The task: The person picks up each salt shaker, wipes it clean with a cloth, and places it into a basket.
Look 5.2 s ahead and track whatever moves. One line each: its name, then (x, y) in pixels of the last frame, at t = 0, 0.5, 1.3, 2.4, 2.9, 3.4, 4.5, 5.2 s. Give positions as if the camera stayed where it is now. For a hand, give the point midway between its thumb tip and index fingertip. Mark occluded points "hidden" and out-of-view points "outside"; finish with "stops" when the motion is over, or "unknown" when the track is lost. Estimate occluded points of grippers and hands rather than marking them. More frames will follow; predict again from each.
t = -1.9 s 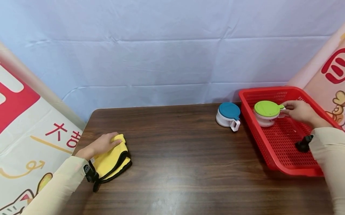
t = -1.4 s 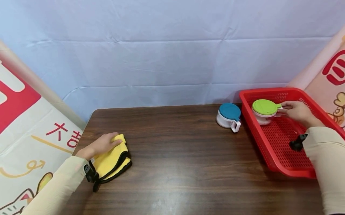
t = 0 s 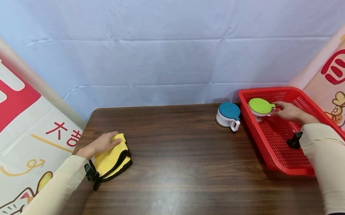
right hand: (275, 109) (278, 104) (284, 99) (272, 104) (262, 108) (254, 112) (234, 119) (229, 121)

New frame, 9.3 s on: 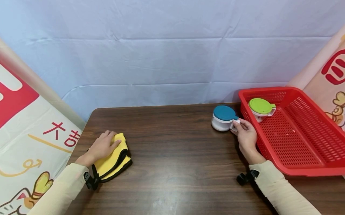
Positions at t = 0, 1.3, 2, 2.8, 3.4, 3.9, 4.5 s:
salt shaker with blue lid: (224, 118) (215, 121) (207, 121) (203, 121) (200, 121) (194, 122) (190, 121)
yellow cloth with black trim: (112, 159) (112, 159) (111, 160) (116, 154) (126, 150) (137, 150) (151, 151)
left hand: (123, 137) (123, 138) (123, 137) (128, 131) (137, 130) (150, 131) (165, 132)
right hand: (238, 119) (231, 120) (225, 119) (222, 118) (218, 118) (212, 119) (208, 117)

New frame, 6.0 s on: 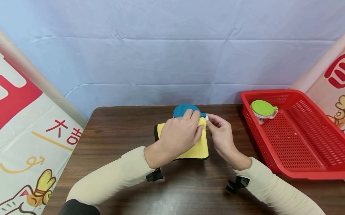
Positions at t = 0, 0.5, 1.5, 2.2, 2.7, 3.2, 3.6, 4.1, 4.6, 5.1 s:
salt shaker with blue lid: (186, 112) (185, 111) (189, 111) (193, 117) (195, 119) stops
yellow cloth with black trim: (190, 145) (193, 142) (189, 144) (182, 144) (178, 142) (173, 140) (173, 138) (168, 133) (166, 134) (176, 145)
left hand: (201, 123) (203, 121) (201, 123) (193, 124) (188, 123) (182, 120) (181, 118) (177, 114) (173, 115) (184, 124)

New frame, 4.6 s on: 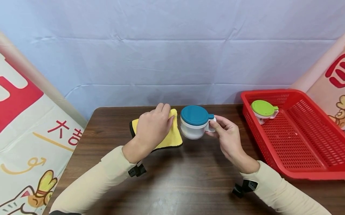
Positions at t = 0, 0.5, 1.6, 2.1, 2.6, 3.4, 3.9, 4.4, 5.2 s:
salt shaker with blue lid: (195, 122) (195, 121) (189, 111) (189, 111) (192, 112) (196, 118) (197, 119) stops
yellow cloth with black trim: (166, 134) (176, 145) (197, 143) (195, 143) (191, 146) (180, 144) (175, 139) (173, 135) (169, 131)
left hand: (173, 115) (184, 124) (204, 120) (204, 122) (201, 125) (189, 123) (183, 118) (181, 115) (176, 111)

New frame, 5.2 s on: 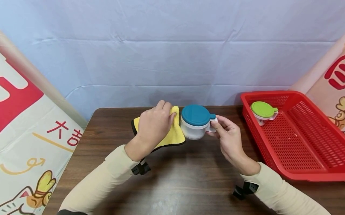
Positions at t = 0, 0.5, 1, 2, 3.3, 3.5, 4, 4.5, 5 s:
salt shaker with blue lid: (196, 122) (196, 121) (193, 113) (191, 112) (200, 120) (200, 121) stops
yellow cloth with black trim: (169, 132) (179, 149) (197, 151) (202, 144) (183, 145) (178, 141) (173, 136) (171, 130) (173, 132)
left hand: (175, 112) (188, 124) (208, 128) (208, 122) (192, 125) (187, 122) (183, 119) (179, 114) (183, 115)

